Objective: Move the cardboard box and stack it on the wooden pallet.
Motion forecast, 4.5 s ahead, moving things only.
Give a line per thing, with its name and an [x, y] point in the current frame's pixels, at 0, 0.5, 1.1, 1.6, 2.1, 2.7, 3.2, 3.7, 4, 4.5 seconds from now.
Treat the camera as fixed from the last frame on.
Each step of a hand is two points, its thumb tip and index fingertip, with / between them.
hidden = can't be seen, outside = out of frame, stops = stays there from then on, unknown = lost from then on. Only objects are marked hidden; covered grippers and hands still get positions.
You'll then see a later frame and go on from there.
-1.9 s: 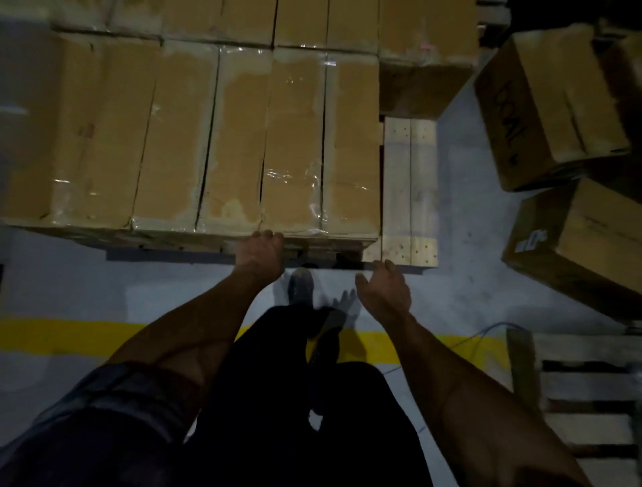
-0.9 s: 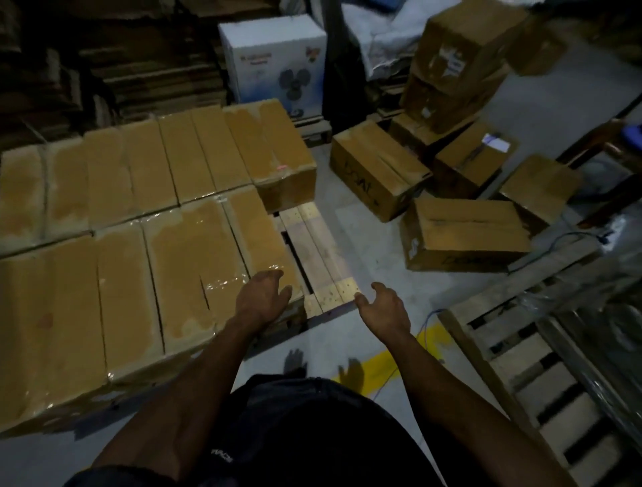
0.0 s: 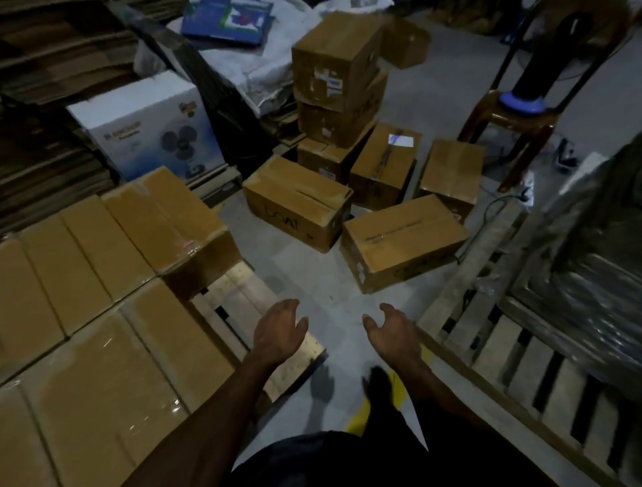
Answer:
brown taped cardboard box with a short dark slit: [338, 58] [338, 58] [338, 58] [338, 58] [338, 58] [340, 64] [343, 64] [331, 81] [327, 87] [333, 96]
left hand: [306, 314]/[292, 302] [358, 224]/[335, 223] [309, 159]/[297, 165] [297, 115]/[290, 114] [302, 67]/[293, 67] [305, 37]/[292, 50] [304, 47]/[301, 49] [286, 61]/[282, 64] [279, 73]/[275, 76] [300, 58]/[293, 57]
right hand: [364, 315]/[383, 305] [395, 217]/[403, 213] [351, 153]/[363, 153] [336, 112]/[349, 112] [340, 73]/[352, 72] [339, 51]/[350, 61] [341, 54]/[345, 60] [326, 69]/[329, 71] [319, 73]/[326, 87] [328, 62]/[349, 66]

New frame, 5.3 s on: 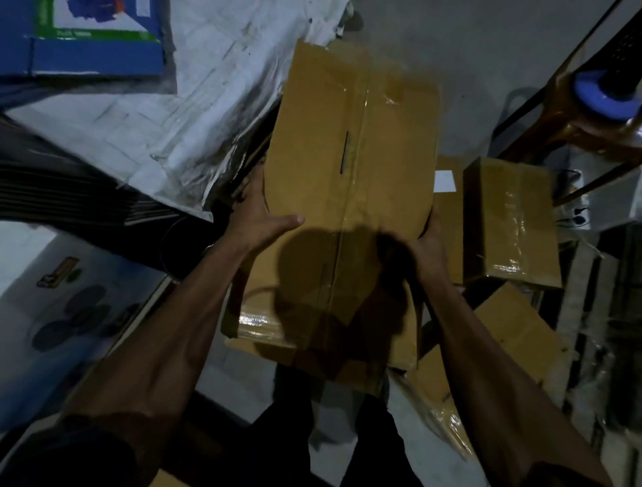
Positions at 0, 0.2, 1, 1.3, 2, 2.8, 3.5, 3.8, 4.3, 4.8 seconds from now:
brown taped cardboard box with a short dark slit: [343, 206] [340, 246] [432, 463] outside outside outside outside outside outside outside
left hand: [305, 219]/[267, 164] [304, 267]/[258, 203] outside outside outside outside outside outside outside outside
right hand: [378, 223]/[425, 197] [384, 272]/[435, 234] [541, 486]/[541, 370] outside outside outside outside outside outside outside

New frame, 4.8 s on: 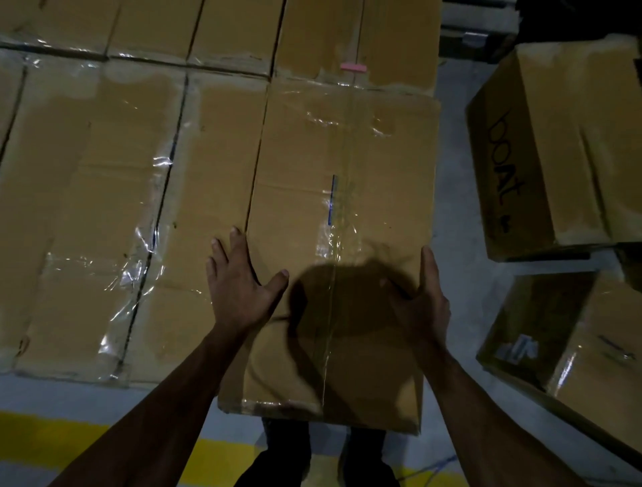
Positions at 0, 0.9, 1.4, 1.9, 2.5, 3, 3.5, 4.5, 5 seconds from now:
brown taped cardboard box with a short dark slit: [336, 249] [325, 256] [323, 270] [322, 274] [322, 276] outside outside hidden hidden
left hand: [284, 271]/[236, 230] [250, 335]/[238, 281] [230, 405]/[229, 348] [218, 402]/[221, 358] [227, 410]/[223, 360] outside unknown
right hand: [375, 274]/[426, 246] [357, 350]/[394, 305] [348, 424]/[375, 360] [350, 414]/[376, 357] [357, 427]/[374, 373] outside unknown

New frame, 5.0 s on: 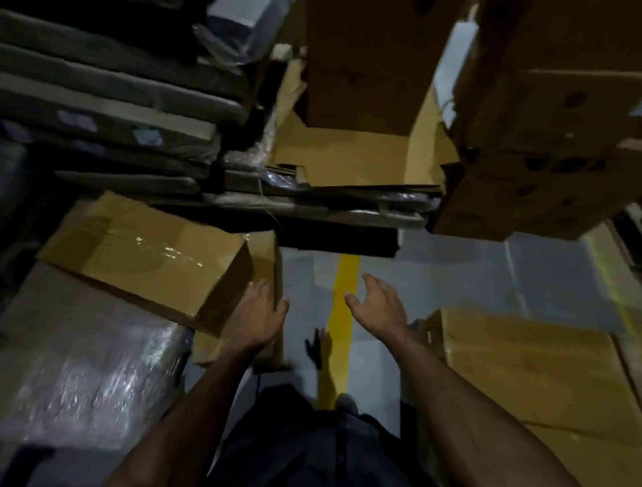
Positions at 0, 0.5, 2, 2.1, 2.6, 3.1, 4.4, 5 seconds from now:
long brown cardboard box with a taped centre seam: [150, 259] [150, 259] [157, 244] [161, 250] [167, 256] [187, 237] [307, 338] [480, 432]
left hand: [285, 294]/[267, 277] [244, 244]/[227, 243] [129, 254]/[109, 276] [126, 261]/[111, 285] [135, 261]/[125, 282] [157, 237]/[144, 267] [375, 332]/[413, 407] [561, 380]/outside
right hand: [347, 290]/[367, 270] [285, 225]/[296, 207] [163, 201]/[164, 188] [159, 205]/[166, 192] [168, 230]/[172, 215] [181, 206]/[181, 195] [286, 300]/[214, 308] [482, 430]/outside

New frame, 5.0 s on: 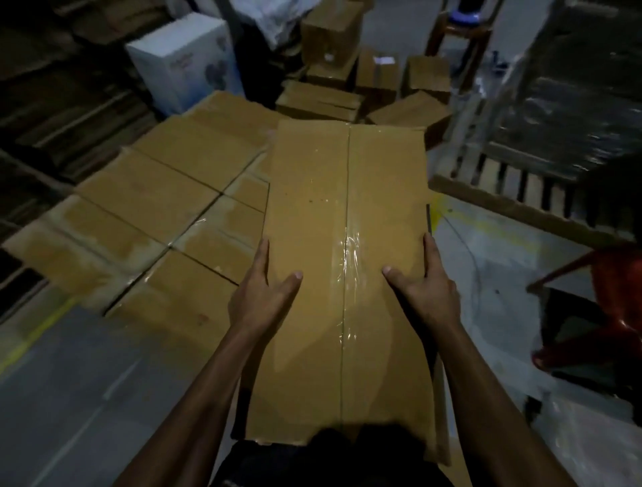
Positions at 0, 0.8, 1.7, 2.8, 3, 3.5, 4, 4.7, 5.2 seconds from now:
long brown cardboard box with a taped centre seam: [347, 276] [251, 329] outside outside outside [2, 200] [13, 202] stops
left hand: [298, 270]/[260, 233] [189, 349]/[111, 351] outside outside outside unknown
right hand: [388, 264]/[432, 231] [269, 276]/[283, 221] outside/[36, 237] outside/[39, 160] outside/[44, 170] [24, 176]/[50, 164] [42, 182]/[76, 176] [86, 205]/[125, 210] [101, 200]/[127, 203]

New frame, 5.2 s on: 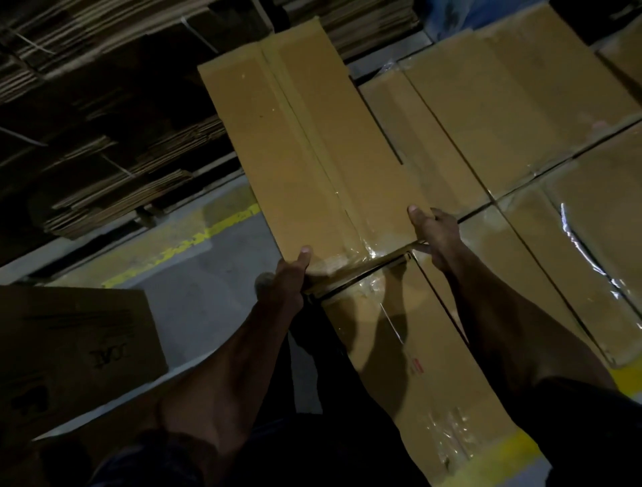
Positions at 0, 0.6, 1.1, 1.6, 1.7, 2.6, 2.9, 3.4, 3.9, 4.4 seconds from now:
long brown cardboard box with a taped centre seam: [313, 159] [315, 159] [316, 162] [315, 164] [316, 166] [314, 165] [313, 165] [313, 165] [316, 170] [321, 177]
left hand: [308, 239]/[301, 259] [312, 248]/[303, 267] [318, 256]/[321, 274] [318, 252]/[307, 275] [320, 253]/[297, 268] [319, 255]/[294, 264] [320, 259]/[293, 264] [352, 279]/[317, 255] [341, 282]/[324, 239] [346, 274]/[348, 236]
right hand: [410, 208]/[425, 212] [416, 207]/[420, 212] [418, 210]/[422, 213] [417, 210]/[419, 217] [417, 210]/[418, 214] [417, 208]/[425, 201] [418, 209]/[424, 203] [390, 232]/[406, 206] [394, 251]/[406, 240] [419, 313]/[438, 303]

